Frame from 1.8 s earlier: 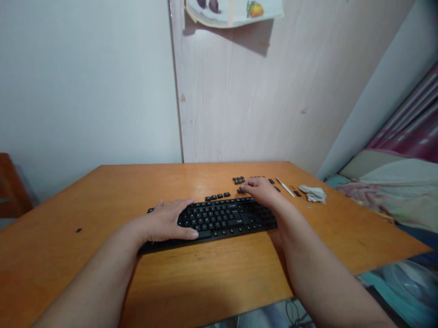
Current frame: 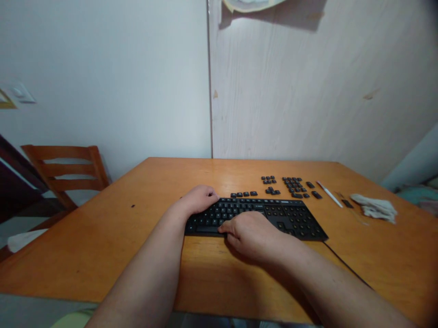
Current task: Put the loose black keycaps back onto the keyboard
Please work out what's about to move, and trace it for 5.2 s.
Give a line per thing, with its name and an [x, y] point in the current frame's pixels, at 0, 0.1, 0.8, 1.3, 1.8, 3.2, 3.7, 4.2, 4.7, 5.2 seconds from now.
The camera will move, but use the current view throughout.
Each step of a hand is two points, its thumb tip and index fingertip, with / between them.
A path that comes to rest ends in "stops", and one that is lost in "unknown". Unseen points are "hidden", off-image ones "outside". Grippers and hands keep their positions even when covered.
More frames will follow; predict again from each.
right hand: [232, 234]/[222, 236] [232, 233]/[222, 236] [235, 233]/[226, 236] [236, 231]/[229, 236] [238, 228]/[231, 233] [244, 193]/[243, 193] [235, 197]/[235, 194] [235, 196]/[234, 192] [235, 194]/[235, 194] [237, 195]/[237, 196]

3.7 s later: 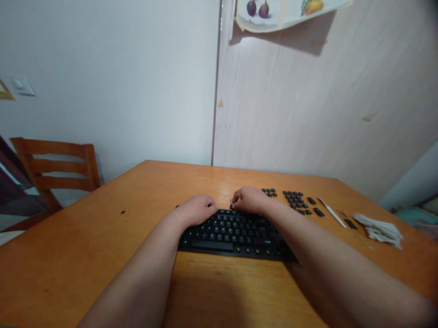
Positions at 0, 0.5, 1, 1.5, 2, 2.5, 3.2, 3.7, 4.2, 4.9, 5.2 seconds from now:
black keycap: [232, 207] [231, 206] [232, 205] [234, 205] [243, 242] [241, 248] stops
right hand: [234, 208]/[234, 205] [234, 207]/[233, 203] [234, 205]/[235, 205] [239, 207]/[238, 208] [247, 246]/[246, 249] [246, 250]/[247, 253] [246, 250]/[248, 257] [246, 250]/[249, 258] [248, 249]/[251, 261] [254, 256]/[249, 262] [254, 256]/[248, 262]

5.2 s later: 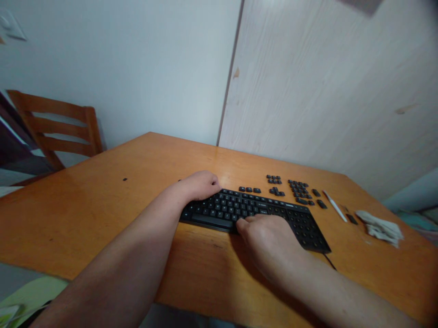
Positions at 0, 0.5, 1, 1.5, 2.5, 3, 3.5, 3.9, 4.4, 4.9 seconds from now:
right hand: [253, 235]/[245, 240] [254, 227]/[256, 236] [251, 236]/[252, 245] [250, 236]/[250, 246] [254, 235]/[253, 246] [253, 234]/[251, 243] [263, 214]/[252, 215] [258, 191]/[254, 193] [245, 189]/[244, 187] [243, 191]/[241, 189]

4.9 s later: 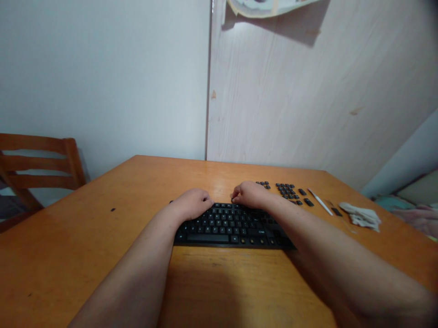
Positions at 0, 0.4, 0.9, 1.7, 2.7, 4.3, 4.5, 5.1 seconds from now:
black keycap: [233, 200] [233, 200] [234, 200] [248, 235] [244, 240] stops
left hand: [213, 203]/[206, 210] [214, 203]/[206, 210] [214, 202]/[207, 210] [213, 203]/[209, 210] [213, 204]/[209, 210] [214, 204]/[209, 210] [214, 204]/[208, 210] [219, 202]/[213, 204]
right hand: [235, 202]/[234, 200] [235, 202]/[234, 200] [236, 201]/[235, 199] [251, 241]/[249, 239] [248, 245]/[251, 248] [264, 268]/[239, 236] [262, 267]/[239, 237] [277, 210]/[268, 204]

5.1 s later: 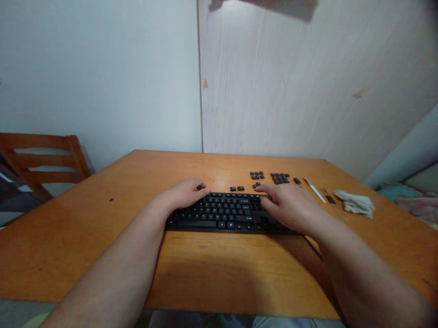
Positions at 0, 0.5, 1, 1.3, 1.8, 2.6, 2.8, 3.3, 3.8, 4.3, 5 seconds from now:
left hand: [210, 191]/[206, 194] [226, 225]/[222, 189] [220, 238]/[225, 191] [221, 238]/[227, 192] [222, 214]/[226, 194] [221, 225]/[223, 193] [227, 221]/[223, 193] [229, 228]/[224, 192] [227, 225]/[224, 193] [233, 218]/[226, 194] [232, 217]/[227, 195]
right hand: [264, 197]/[257, 193] [285, 192]/[290, 202] [286, 198]/[286, 203] [283, 196]/[284, 202] [283, 198]/[280, 200] [279, 202]/[281, 200] stops

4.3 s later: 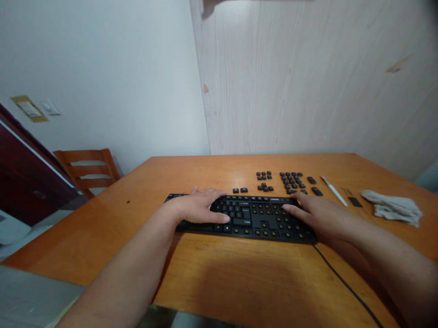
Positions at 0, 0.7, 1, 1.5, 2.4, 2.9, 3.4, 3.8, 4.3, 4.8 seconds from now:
left hand: [228, 222]/[227, 196] [229, 220]/[227, 197] [229, 221]/[227, 197] [229, 218]/[227, 199] [235, 212]/[227, 199] [238, 213]/[226, 200] [240, 215]/[226, 200] [232, 208]/[226, 199] [227, 205]/[225, 199] [227, 195]/[226, 190]
right hand: [286, 206]/[292, 205] [287, 206]/[291, 203] [290, 206]/[290, 203] [288, 206]/[290, 202] [286, 207]/[292, 204] [287, 204]/[291, 203] [288, 202]/[289, 203] [288, 203]/[289, 202] [288, 203]/[289, 201] [290, 193]/[292, 201]

